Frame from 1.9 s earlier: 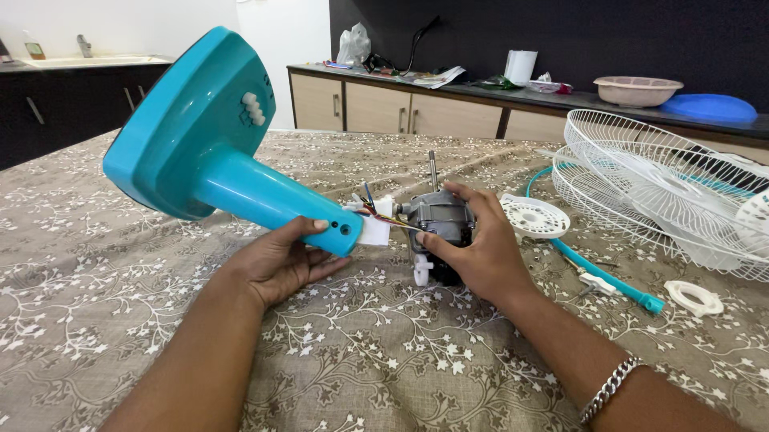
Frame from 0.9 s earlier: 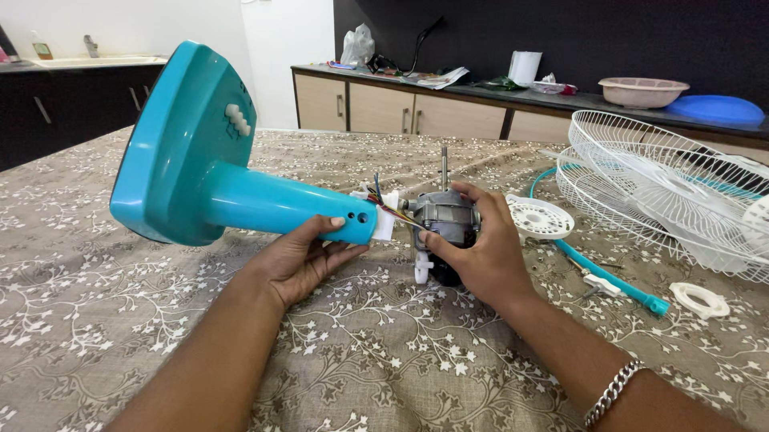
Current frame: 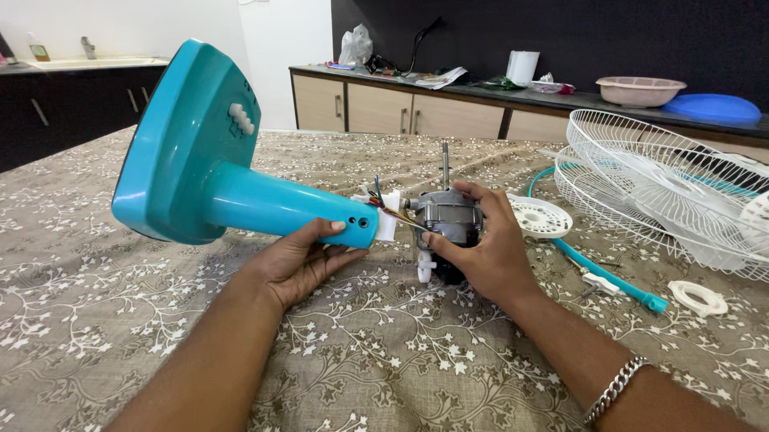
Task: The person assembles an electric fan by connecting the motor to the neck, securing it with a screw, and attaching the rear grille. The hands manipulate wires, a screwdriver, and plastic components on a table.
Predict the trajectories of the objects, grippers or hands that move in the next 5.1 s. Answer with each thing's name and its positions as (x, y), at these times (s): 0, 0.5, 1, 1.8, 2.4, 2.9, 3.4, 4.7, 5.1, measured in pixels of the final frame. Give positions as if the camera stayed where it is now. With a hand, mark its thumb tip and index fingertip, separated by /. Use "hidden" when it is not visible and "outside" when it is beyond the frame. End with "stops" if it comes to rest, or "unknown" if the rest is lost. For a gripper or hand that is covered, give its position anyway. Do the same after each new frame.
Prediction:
teal fan base with neck: (217, 176) (219, 176) (213, 172) (222, 183) (225, 184) stops
left hand: (340, 225)/(341, 226) (339, 226)/(344, 224) (337, 230)/(339, 228) (335, 230)/(338, 226) (338, 228)/(340, 225) (335, 222)/(342, 224) (340, 231)/(340, 240) (427, 230)/(430, 185) (394, 208)/(396, 199)
right hand: (427, 241)/(456, 184) (430, 243)/(455, 186) (434, 236)/(462, 181) (525, 229)/(529, 231) (614, 261)/(611, 250) (573, 269)/(585, 267) (570, 267)/(580, 266) (437, 206)/(434, 233) (421, 225)/(415, 209)

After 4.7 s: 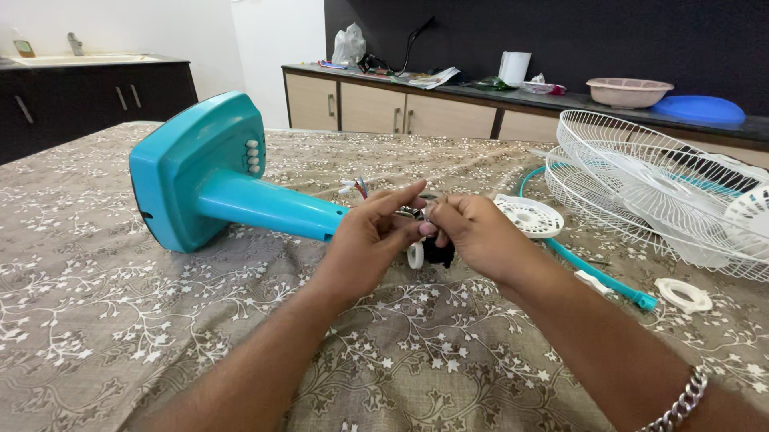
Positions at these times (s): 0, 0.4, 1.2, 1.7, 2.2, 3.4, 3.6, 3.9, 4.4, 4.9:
small metal bolt with nut: (416, 214) (402, 213) (403, 214) (394, 214) (393, 215) (414, 237) (411, 233) stops
left hand: (421, 230)/(424, 186) (387, 208)/(390, 200) (390, 225)/(389, 213) (393, 227)/(377, 208) (392, 225)/(376, 210) (406, 249)/(411, 235) (400, 240)/(406, 225) (396, 235)/(402, 222) (395, 239)/(401, 227) (396, 238)/(399, 228)
right hand: (430, 206)/(427, 233) (415, 225)/(409, 209) (430, 232)/(418, 219) (449, 213)/(411, 253) (432, 227)/(410, 266) (437, 231)/(429, 250) (438, 231)/(421, 236) (446, 217)/(418, 255) (460, 218)/(429, 213) (441, 226)/(425, 251)

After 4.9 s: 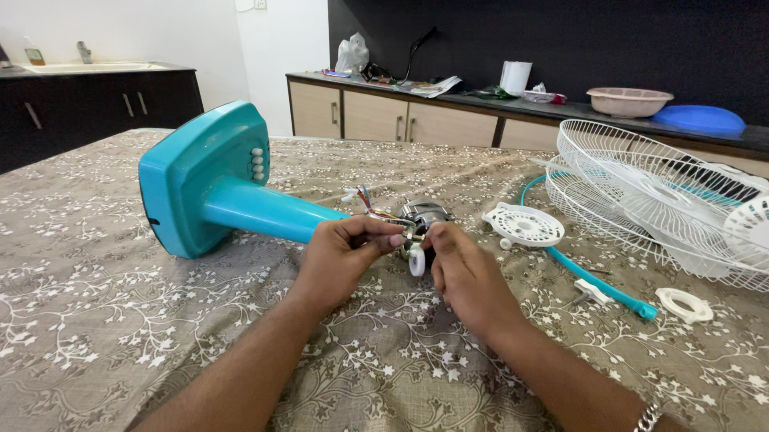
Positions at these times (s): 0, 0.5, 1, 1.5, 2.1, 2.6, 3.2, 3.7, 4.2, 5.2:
small metal bolt with nut: (411, 236) (400, 244) (397, 222) (393, 173) (397, 193) (402, 200) (394, 203) (398, 200) (420, 195) (448, 224)
left hand: (398, 243)/(400, 233) (402, 252)/(405, 237) (399, 231)/(404, 214) (398, 178)/(387, 170) (402, 197)/(394, 189) (395, 195)/(384, 207) (407, 215)/(381, 213) (408, 213)/(388, 182) (397, 192)/(397, 224) (439, 235)/(436, 238)
right hand: (443, 231)/(427, 256) (424, 244)/(418, 254) (417, 221)/(409, 219) (414, 175)/(407, 168) (414, 202)/(414, 196) (410, 210)/(408, 202) (405, 212)/(406, 202) (410, 210)/(412, 203) (436, 202)/(433, 193) (464, 237)/(462, 230)

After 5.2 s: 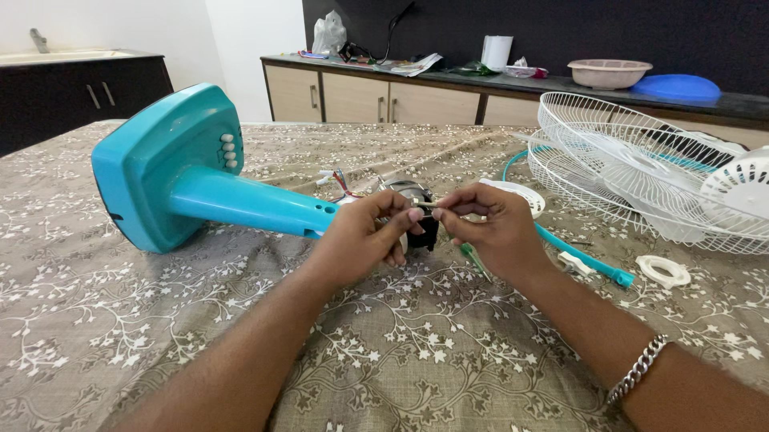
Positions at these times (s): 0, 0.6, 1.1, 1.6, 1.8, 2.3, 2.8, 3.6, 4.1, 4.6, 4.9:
grey and black fan motor with wires: (416, 216) (416, 216) (416, 216) (416, 216) (416, 216) (416, 216) (416, 216) (401, 219) (405, 225) stops
small metal bolt with nut: (427, 205) (449, 185) (435, 220) hidden hidden hidden hidden hidden hidden hidden hidden
left hand: (417, 217)/(415, 220) (400, 188)/(401, 194) (413, 200)/(385, 149) (273, 198)/(268, 214) (286, 200)/(298, 220) (313, 236)/(330, 241) (313, 249)/(318, 248) (306, 237)/(310, 225) (312, 221)/(318, 221) (332, 225)/(333, 219) (299, 214)/(311, 214)
right hand: (443, 218)/(441, 210) (456, 194)/(443, 173) (439, 205)/(419, 196) (368, 220)/(346, 224) (356, 208)/(336, 210) (324, 245)/(320, 250) (324, 198)/(327, 213) (350, 249)/(359, 193) (349, 239)/(364, 189) stops

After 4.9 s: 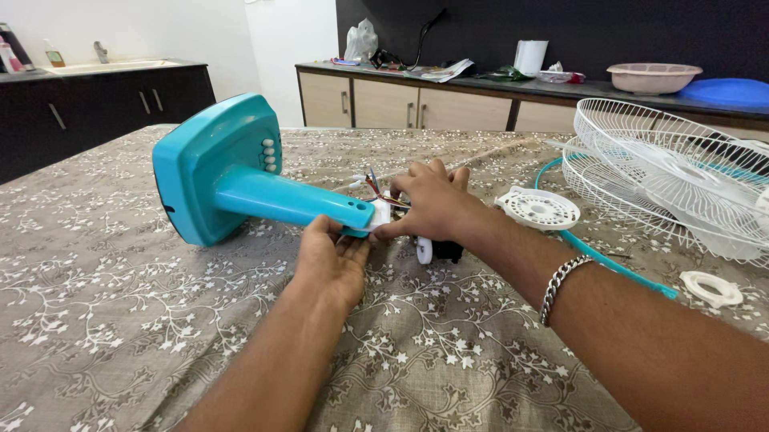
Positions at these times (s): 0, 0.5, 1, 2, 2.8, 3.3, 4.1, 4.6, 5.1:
teal fan base with neck: (234, 185) (235, 185) (233, 185) (236, 175) (230, 175) (230, 173) stops
grey and black fan motor with wires: (436, 230) (438, 232) (437, 230) (445, 260) stops
white plastic wing knob screw: (613, 274) (613, 274) (613, 274) (613, 274) (607, 272) (496, 190) (364, 196) stops
left hand: (333, 216)/(343, 217) (356, 203)/(357, 214) (343, 189)/(347, 208) (351, 200)/(355, 204) (334, 194)/(356, 202) (337, 198)/(349, 209) (336, 197)/(354, 204) stops
right hand: (380, 245)/(395, 193) (379, 248)/(398, 193) (371, 200)/(400, 193) (582, 207)/(587, 228) (602, 277)/(613, 273) (481, 188)/(490, 197) (351, 212)/(358, 187) (360, 225)/(395, 212) (380, 203)/(374, 170)

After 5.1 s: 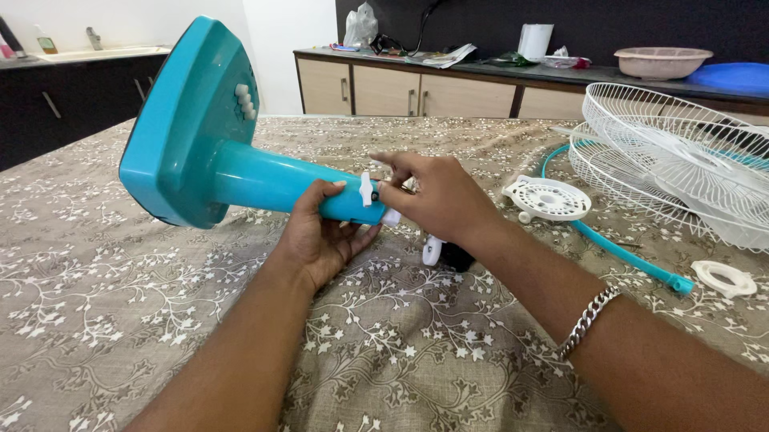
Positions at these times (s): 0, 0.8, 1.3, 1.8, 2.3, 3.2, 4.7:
right hand: (383, 191)/(376, 157) (371, 205)/(359, 172) (361, 205)/(390, 198) (373, 210)/(365, 178) (381, 203)/(359, 170) (359, 211)/(377, 185) (373, 200)/(360, 169)

